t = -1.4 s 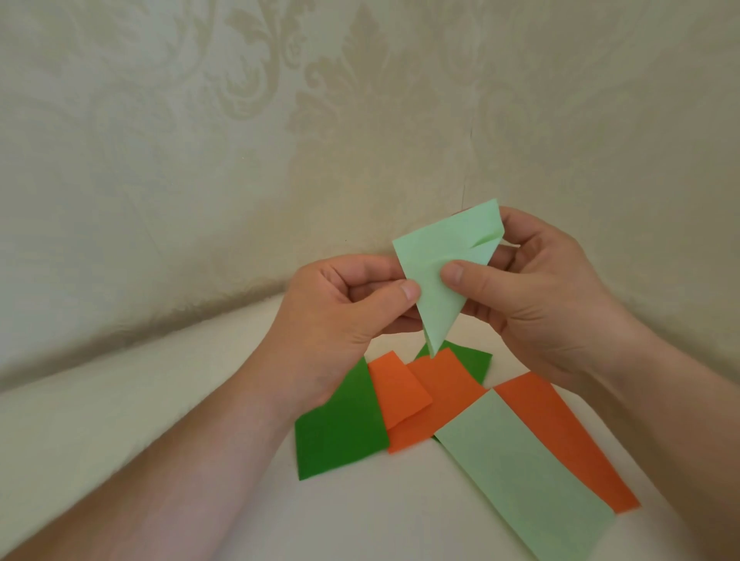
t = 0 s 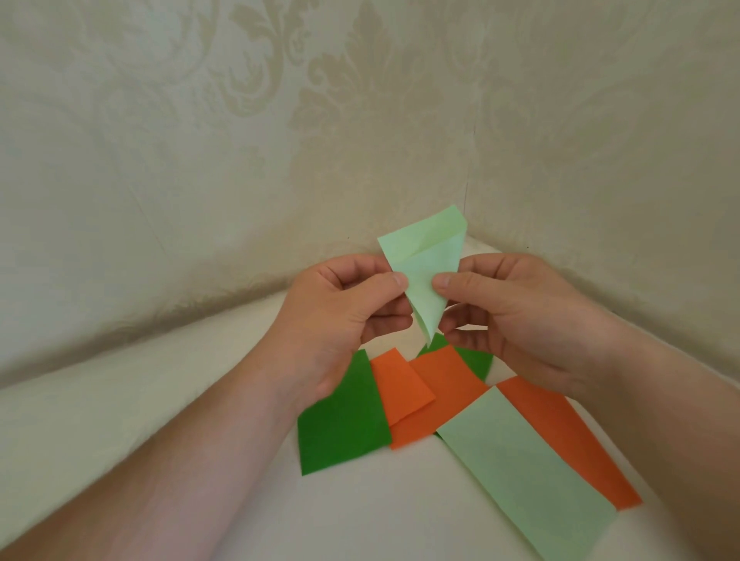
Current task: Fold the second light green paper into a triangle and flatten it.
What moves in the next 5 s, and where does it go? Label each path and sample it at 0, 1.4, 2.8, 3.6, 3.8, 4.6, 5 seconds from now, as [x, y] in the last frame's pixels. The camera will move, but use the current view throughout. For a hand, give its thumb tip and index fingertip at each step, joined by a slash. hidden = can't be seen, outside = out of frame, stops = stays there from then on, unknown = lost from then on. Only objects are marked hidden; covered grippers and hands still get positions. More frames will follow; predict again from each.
small light green paper: [425, 259] [428, 268] [420, 258] [407, 246] [413, 245] [426, 249] [432, 248]
left hand: [403, 283]/[406, 278] [392, 278]/[399, 286] [384, 267]/[388, 278] [374, 259]/[377, 269] [378, 259]/[382, 269] [420, 308]/[427, 270] [423, 307]/[420, 272]
right hand: [428, 283]/[431, 297] [433, 276]/[453, 295] [408, 319]/[423, 338] [410, 324]/[415, 343] [411, 324]/[415, 330] [427, 287]/[449, 297] [440, 274]/[458, 282]

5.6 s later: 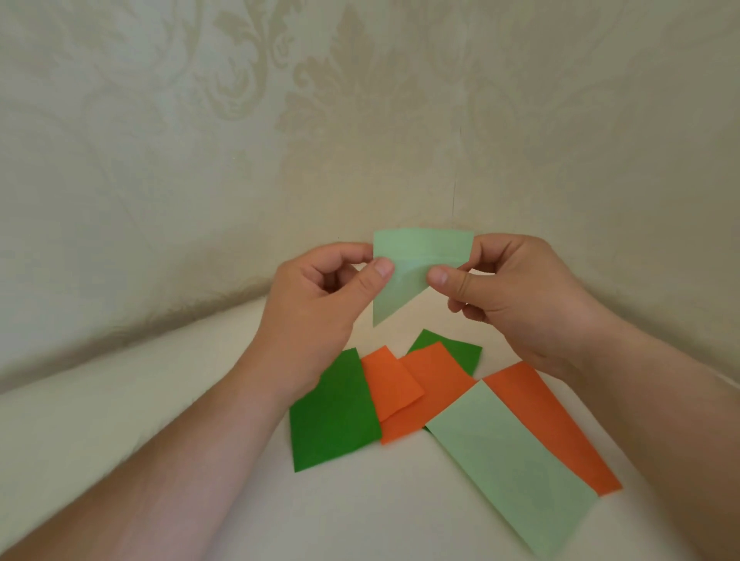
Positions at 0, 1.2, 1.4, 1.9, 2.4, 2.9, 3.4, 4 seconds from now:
small light green paper: [413, 261] [402, 248] [405, 256] [406, 274] [412, 295] [412, 313] [406, 332] [395, 325]
left hand: [386, 265]/[383, 264] [392, 271]/[377, 265] [379, 271]/[369, 246] [389, 268]/[388, 259] [385, 276]/[391, 267] [394, 284]/[402, 285] [406, 303]/[412, 311] [395, 299]/[396, 311]
right hand: [426, 273]/[442, 279] [435, 251]/[455, 254] [436, 258]/[450, 243] [435, 259]/[438, 257] [444, 258]/[439, 268] [418, 278]/[420, 277] [410, 296]/[416, 303] [421, 292]/[425, 304]

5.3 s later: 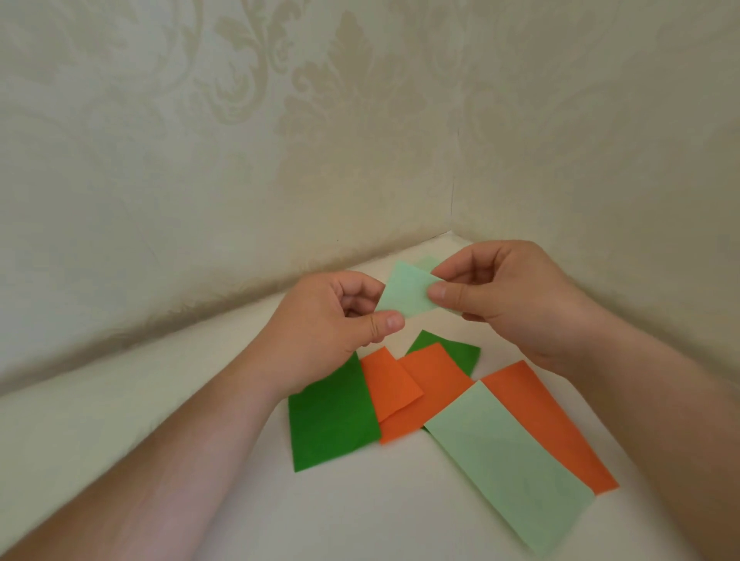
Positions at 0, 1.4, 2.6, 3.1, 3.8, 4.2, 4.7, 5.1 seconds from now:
small light green paper: [409, 290] [415, 285] [413, 273] [394, 253] [408, 250] [408, 247] [411, 248] [410, 240]
left hand: [401, 320]/[399, 302] [408, 309]/[385, 286] [393, 299]/[408, 276] [381, 299]/[403, 274] [401, 304]/[398, 252] [399, 302]/[368, 228] [391, 292]/[389, 260] [389, 287]/[398, 290]
right hand: [424, 290]/[430, 281] [439, 257]/[447, 247] [425, 312]/[405, 298] [420, 299]/[419, 291] [422, 273]/[441, 256] [415, 280]/[435, 224] [414, 289]/[430, 239] [419, 285]/[421, 294]

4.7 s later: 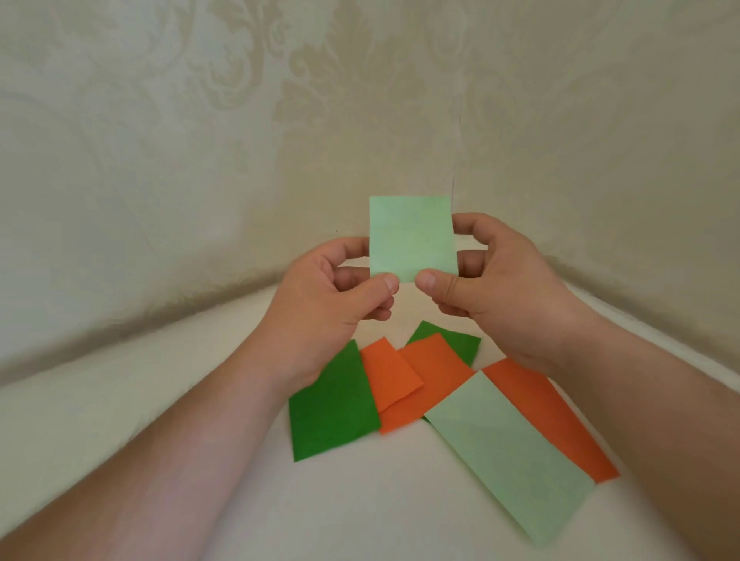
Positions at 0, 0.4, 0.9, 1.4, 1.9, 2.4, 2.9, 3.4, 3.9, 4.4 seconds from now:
small light green paper: [412, 237] [411, 229] [406, 226] [390, 314] [382, 330] [378, 334] [381, 339] [387, 345] [386, 336] [388, 336]
left hand: [391, 282]/[389, 249] [389, 277]/[399, 279] [376, 261]/[383, 264] [379, 276]/[388, 257] [403, 295]/[397, 280] [407, 306]/[402, 287] [407, 306]/[408, 302] [412, 328]/[412, 297] [411, 316]/[404, 287] [407, 311]/[404, 289]
right hand: [415, 278]/[430, 228] [419, 275]/[422, 284] [418, 271]/[421, 293] [438, 245]/[426, 225] [415, 322]/[390, 283] [408, 309]/[413, 308] [406, 316]/[410, 318] [408, 309]/[415, 310] [419, 307]/[415, 287] [415, 296]/[416, 303]

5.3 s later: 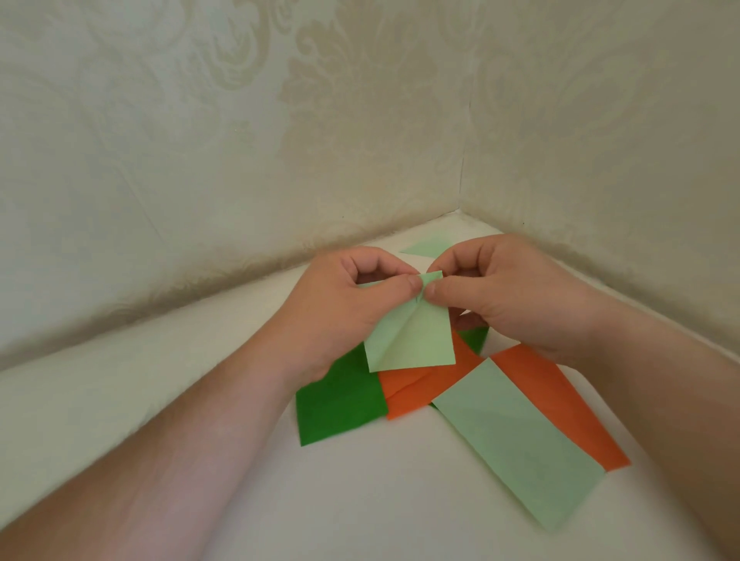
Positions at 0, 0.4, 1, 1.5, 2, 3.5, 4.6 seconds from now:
small light green paper: [409, 324] [417, 320] [426, 326] [407, 310] [389, 287] [430, 273] [447, 310]
left hand: [419, 284]/[421, 286] [417, 278]/[422, 282] [423, 281]/[423, 293] [415, 289]/[411, 251] [407, 283]/[400, 248] [405, 274]/[406, 258] [428, 277]/[427, 277]
right hand: [424, 291]/[425, 298] [426, 284]/[424, 300] [431, 273]/[431, 288] [432, 264]/[437, 278] [421, 290]/[420, 274] [447, 222]/[454, 248] [430, 265]/[432, 281]

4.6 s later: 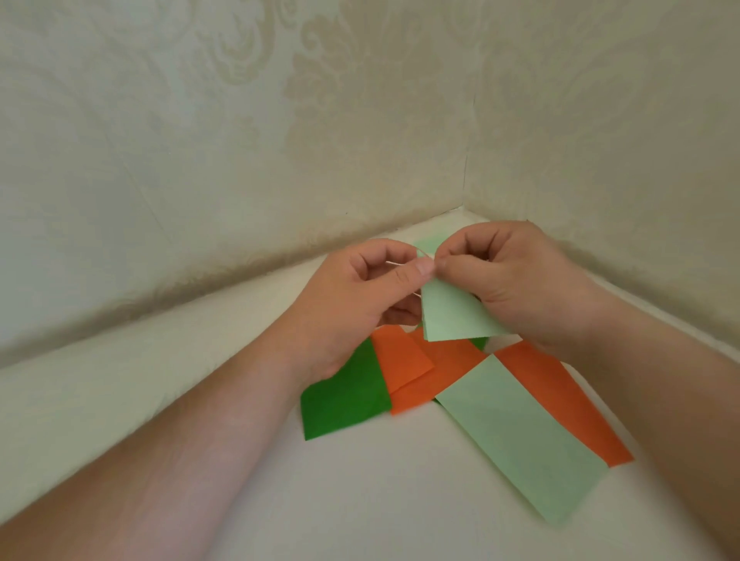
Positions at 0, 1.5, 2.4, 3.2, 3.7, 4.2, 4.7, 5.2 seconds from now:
small light green paper: [451, 307] [412, 289] [400, 271] [393, 270] [447, 307] [446, 314] [452, 282] [455, 276]
left hand: [433, 273]/[432, 274] [393, 252]/[385, 270] [376, 242]/[372, 256] [367, 239]/[363, 255] [419, 277]/[426, 277] [395, 284]/[423, 289] [419, 280]/[428, 263] [423, 283]/[427, 277]
right hand: [434, 261]/[436, 278] [426, 267]/[429, 289] [440, 271]/[442, 284] [452, 262]/[438, 282] [439, 275]/[438, 284] [439, 284]/[439, 295] [438, 263]/[438, 282] [431, 278]/[428, 279]

